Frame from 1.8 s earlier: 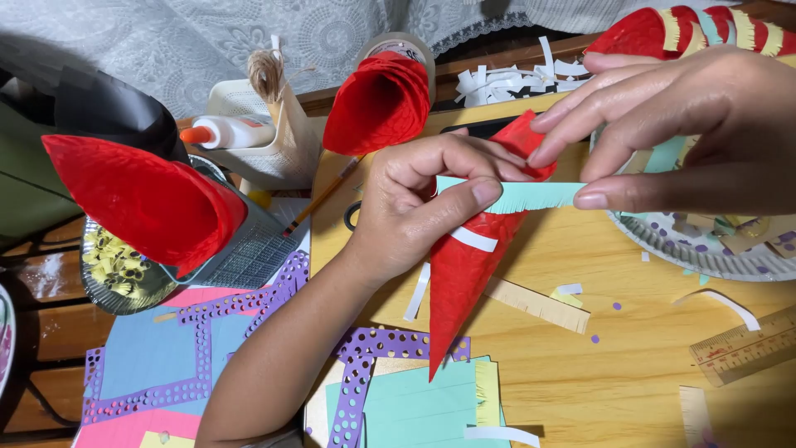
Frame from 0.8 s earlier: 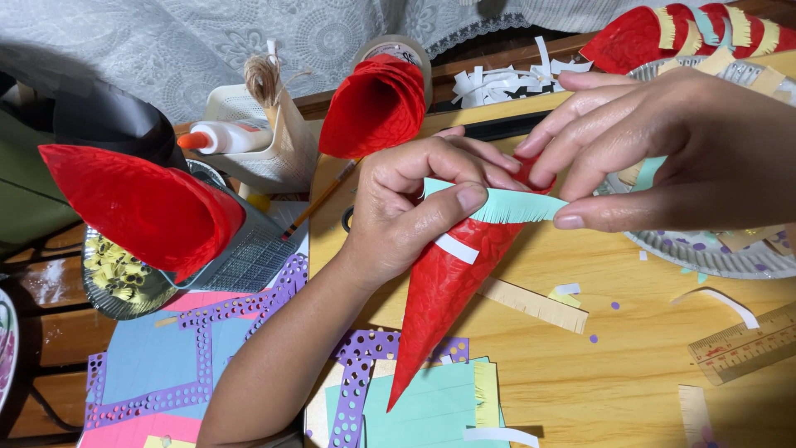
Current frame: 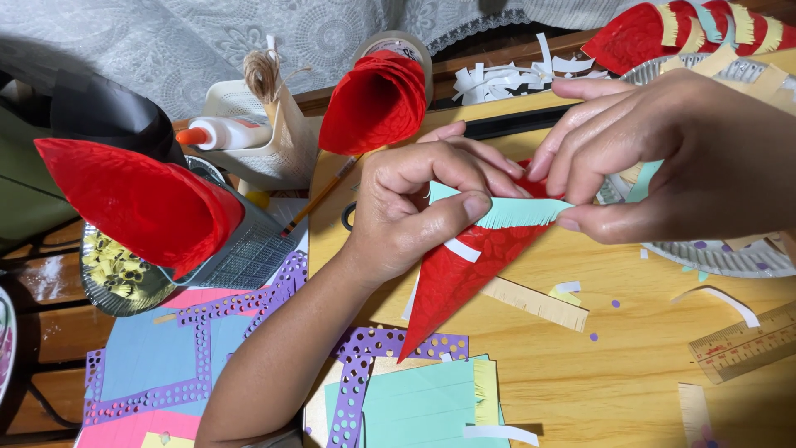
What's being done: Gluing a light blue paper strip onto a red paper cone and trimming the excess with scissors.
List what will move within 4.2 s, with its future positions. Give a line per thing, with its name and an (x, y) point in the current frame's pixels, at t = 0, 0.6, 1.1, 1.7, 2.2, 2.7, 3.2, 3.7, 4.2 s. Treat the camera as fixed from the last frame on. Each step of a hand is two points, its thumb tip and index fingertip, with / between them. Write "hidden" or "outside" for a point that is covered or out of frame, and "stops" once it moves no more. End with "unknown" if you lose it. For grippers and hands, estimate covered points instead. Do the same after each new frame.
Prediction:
red paper cone: (470, 258) (468, 252) (477, 241) (476, 234) (489, 189) (522, 167) (504, 186) (521, 204) (496, 193)
light blue fringed paper strip: (522, 212) (520, 207) (522, 192) (526, 186) (542, 124) (574, 99) (544, 121) (536, 120) (519, 128)
left hand: (487, 202)/(479, 214) (484, 201)/(479, 209) (481, 177)/(480, 186) (490, 168)/(489, 179) (502, 111)/(499, 124) (536, 78)/(519, 101) (511, 113)/(502, 126) (511, 115)/(507, 129) (504, 113)/(501, 126)
right hand: (571, 220)/(595, 227) (567, 205)/(581, 217) (553, 196)/(593, 166) (503, 178)/(511, 185) (520, 111)/(517, 121) (553, 84)/(554, 94) (528, 114)/(528, 117) (528, 110)/(528, 126) (525, 116)/(524, 127)

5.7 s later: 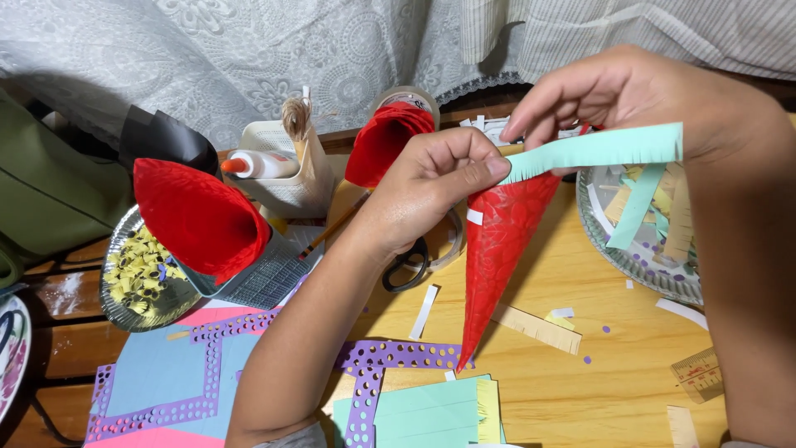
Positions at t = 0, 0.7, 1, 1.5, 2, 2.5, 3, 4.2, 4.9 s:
red paper cone: (502, 230) (502, 220) (505, 223) (509, 196) (513, 194) (522, 182) (519, 206) (510, 224) (513, 213)
light blue fringed paper strip: (578, 151) (572, 144) (548, 117) (426, 128) (441, 144) (507, 147) (457, 148) (471, 176) (482, 169)
white tape backing strip: hidden hidden hidden (511, 138) (527, 138) (557, 123) (535, 141) (522, 169) (516, 150)
left hand: (505, 166)/(500, 180) (504, 157)/(504, 169) (532, 171)/(488, 115) (476, 128)/(474, 127) (483, 146)/(474, 135) (547, 180)/(515, 104) (471, 148)/(398, 41) (501, 175)/(502, 178) (498, 169)/(503, 167)
right hand: (556, 155)/(511, 136) (528, 159)/(498, 144) (500, 151)/(492, 119) (521, 144)/(493, 98) (534, 143)/(503, 97) (526, 142)/(508, 110) (513, 154)/(501, 135) (533, 168)/(500, 135) (530, 133)/(530, 117)

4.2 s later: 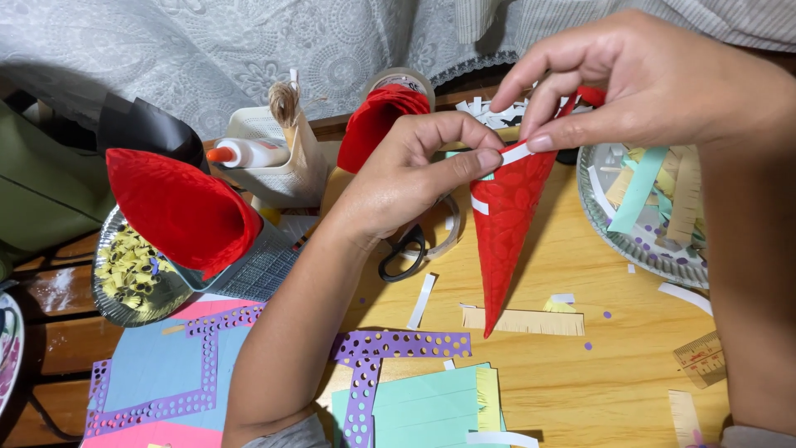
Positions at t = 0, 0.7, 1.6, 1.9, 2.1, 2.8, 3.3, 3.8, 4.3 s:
red paper cone: (507, 209) (511, 198) (487, 205) (488, 210) (488, 215) (498, 220) (490, 224) (501, 229) (502, 227)
light blue fringed paper strip: (466, 159) (477, 152) (468, 153) (470, 157) (471, 157) (473, 162) (464, 179) (479, 185) (470, 170)
white tape backing strip: (520, 151) (513, 131) (511, 146) (511, 151) (511, 154) (558, 117) (609, 102) hidden hidden
left hand: (498, 158)/(499, 161) (494, 151)/(499, 150) (493, 147)/(494, 161) (493, 152)/(494, 167) (497, 152)/(494, 168) (488, 164)/(490, 175) (464, 170)/(475, 171) (477, 190)/(496, 191) (487, 173)/(492, 173)
right hand: (532, 149)/(497, 115) (528, 113)/(528, 95) (524, 141)/(530, 161) (534, 146)/(526, 165) (526, 150)/(517, 163) (603, 99)/(602, 124) (626, 111)/(648, 115) (570, 78)/(531, 90) (552, 186)/(460, 101)

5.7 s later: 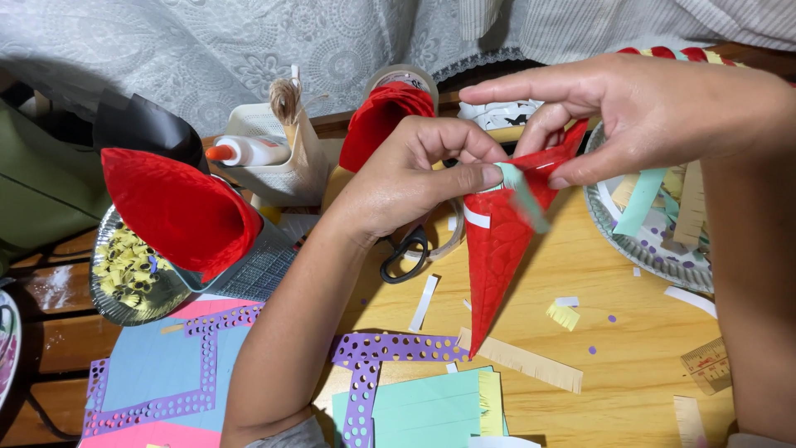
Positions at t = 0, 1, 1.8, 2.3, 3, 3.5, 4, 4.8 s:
red paper cone: (502, 234) (489, 225) (498, 224) (498, 227) (484, 232) (483, 230) (463, 216) (483, 205)
light blue fringed paper strip: (520, 193) (536, 174) (531, 169) (532, 171) (533, 173) (528, 169) (525, 141) (532, 138)
left hand: (502, 175)/(507, 173) (503, 171)/(506, 166) (502, 168)/(497, 173) (509, 169)/(501, 178) (522, 173)/(507, 182) (517, 168)/(507, 179) (496, 136)/(480, 158) (495, 145)/(501, 145)
right hand: (553, 177)/(462, 97) (596, 169)/(580, 180) (575, 159)/(575, 166) (565, 158)/(568, 168) (554, 166)/(554, 174) (544, 173)/(533, 170) (554, 155)/(559, 139) (572, 136)/(587, 128)

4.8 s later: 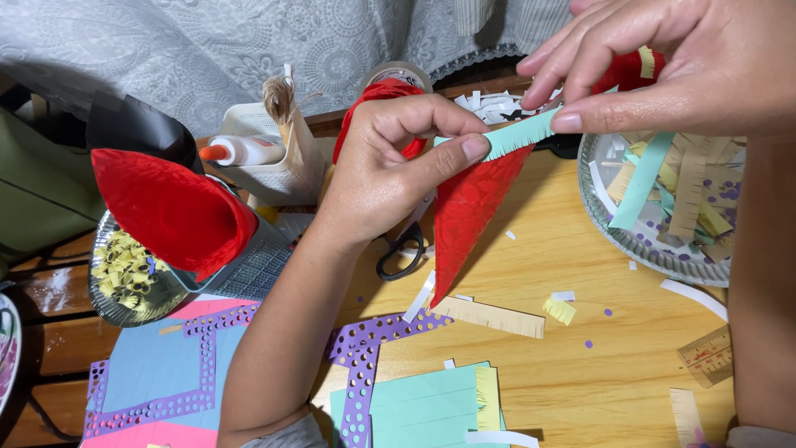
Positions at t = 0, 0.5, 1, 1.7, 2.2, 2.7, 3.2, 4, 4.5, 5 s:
red paper cone: (473, 202) (481, 210) (481, 217) (481, 224) (480, 219) (483, 208) (473, 217) (489, 201) (492, 225) (513, 185)
light blue fringed paper strip: (520, 133) (515, 136) (520, 142) (502, 163) (499, 153) (510, 127) (501, 141) (493, 106) (463, 117) (475, 120)
left hand: (482, 141)/(488, 141) (475, 141)/(478, 151) (491, 142)/(483, 157) (491, 150)/(490, 159) (484, 146)/(477, 159) (478, 137)/(477, 147) (491, 144)/(484, 153) (474, 122)/(470, 135) (505, 126)/(451, 103) (461, 117)/(448, 108)
right hand: (561, 130)/(575, 122) (541, 121)/(574, 120) (554, 137)/(601, 127) (501, 157)/(505, 161) (505, 147)/(516, 154) (543, 45)/(518, 114) (500, 133)/(513, 142) (534, 115)/(512, 97) (491, 136)/(478, 116) (542, 92)/(526, 78)

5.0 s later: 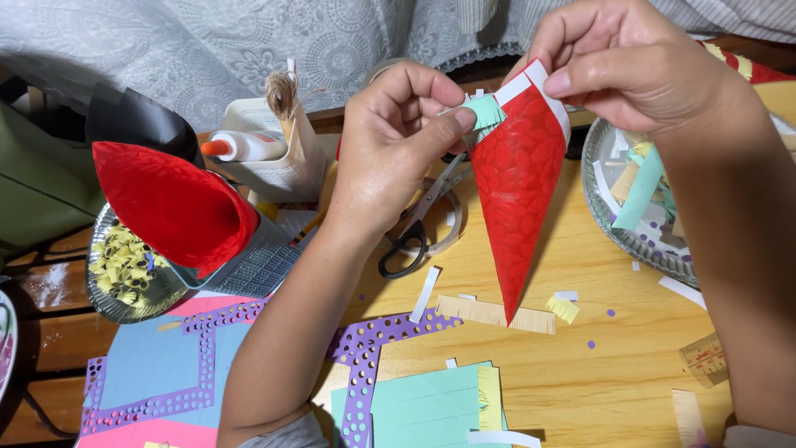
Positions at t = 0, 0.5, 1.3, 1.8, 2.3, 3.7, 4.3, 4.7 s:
red paper cone: (519, 180) (535, 174) (543, 185) (537, 202) (523, 211) (503, 240) stops
light blue fringed paper strip: (483, 115) (496, 131) (500, 151) (496, 162) (499, 165) (513, 165) (513, 166) (508, 170)
short white tape backing strip: (512, 88) (519, 97) (518, 114) (515, 122) (521, 127) hidden hidden (545, 122)
left hand: (468, 112)/(455, 103) (489, 137)/(489, 134) (491, 145)/(494, 142) (498, 152)/(501, 148) (501, 153)/(507, 149) (508, 162)/(507, 171) (510, 163)/(508, 175) (501, 166)/(506, 176)
right hand: (548, 88)/(533, 74) (559, 84)/(523, 88) (532, 107)/(518, 102) (540, 110)/(519, 97) (540, 112)/(542, 106) (532, 143)/(526, 154) (543, 143)/(526, 154) (586, 104)/(572, 125)

